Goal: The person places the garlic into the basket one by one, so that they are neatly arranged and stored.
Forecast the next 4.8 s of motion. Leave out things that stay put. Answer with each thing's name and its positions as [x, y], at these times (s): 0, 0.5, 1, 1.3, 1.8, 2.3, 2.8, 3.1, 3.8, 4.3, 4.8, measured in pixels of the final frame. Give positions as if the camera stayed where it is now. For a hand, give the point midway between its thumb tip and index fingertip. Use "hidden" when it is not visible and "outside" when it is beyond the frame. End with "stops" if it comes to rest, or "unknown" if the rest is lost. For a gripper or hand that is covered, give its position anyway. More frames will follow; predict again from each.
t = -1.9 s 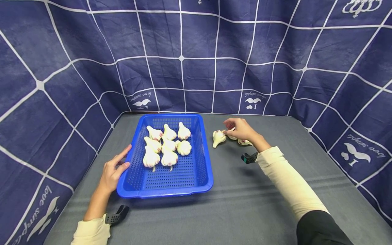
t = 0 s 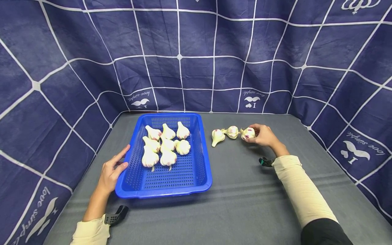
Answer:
white garlic bulb: [248, 134] [245, 131] [237, 131] [232, 131] [221, 132] [213, 133] [205, 134] [199, 136] [189, 140] [179, 146] [175, 147]
right hand: [247, 135] [243, 134] [233, 134] [228, 132] [217, 135] [209, 136] [202, 136] [198, 137] [188, 142] [180, 149] [174, 149]

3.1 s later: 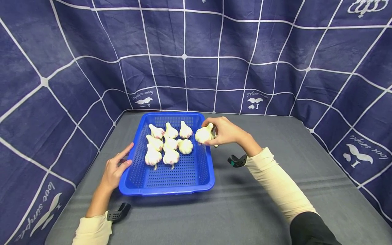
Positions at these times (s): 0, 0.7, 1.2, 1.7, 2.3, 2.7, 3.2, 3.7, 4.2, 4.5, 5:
white garlic bulb: [204, 135] [194, 140] [184, 145] [180, 146] [184, 152] [185, 155] [186, 156] stops
right hand: [201, 137] [191, 142] [184, 148] [178, 148] [184, 154] [185, 156] [186, 156] [187, 145] [190, 135] [197, 130] [212, 127]

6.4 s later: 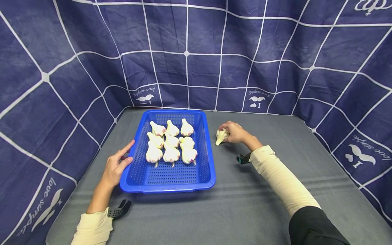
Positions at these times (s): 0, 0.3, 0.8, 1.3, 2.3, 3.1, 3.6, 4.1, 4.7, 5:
white garlic bulb: [222, 135] [221, 135] [221, 134] [222, 132] [225, 129] [225, 127] [217, 128] [208, 130] [196, 134] [189, 137]
right hand: [220, 136] [221, 136] [220, 135] [221, 133] [222, 131] [220, 129] [213, 129] [203, 131] [192, 135] [185, 137]

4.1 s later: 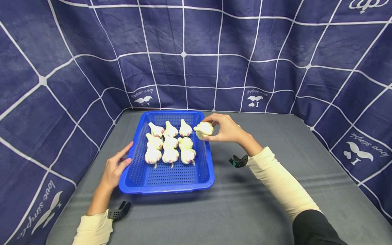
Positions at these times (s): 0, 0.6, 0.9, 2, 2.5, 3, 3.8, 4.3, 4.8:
white garlic bulb: [205, 130] [193, 134] [187, 136] [161, 153] [151, 162] [150, 170] [150, 174] stops
right hand: [201, 131] [190, 135] [183, 137] [155, 155] [147, 164] [145, 173] [149, 173] [147, 164] [163, 142]

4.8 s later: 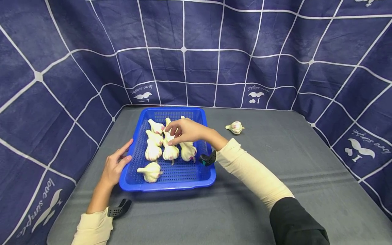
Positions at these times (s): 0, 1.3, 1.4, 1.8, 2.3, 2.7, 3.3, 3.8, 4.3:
right hand: [163, 139] [203, 122] [206, 121] [215, 119] [226, 120] [231, 122] [231, 127] [234, 127] [235, 127]

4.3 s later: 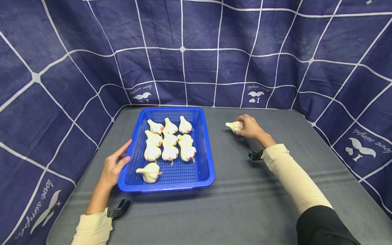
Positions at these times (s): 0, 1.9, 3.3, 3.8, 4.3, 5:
white garlic bulb: [236, 126] [224, 125] [185, 137] [166, 145] [164, 161] [166, 171]
right hand: [235, 127] [225, 125] [182, 137] [163, 146] [161, 162] [165, 173]

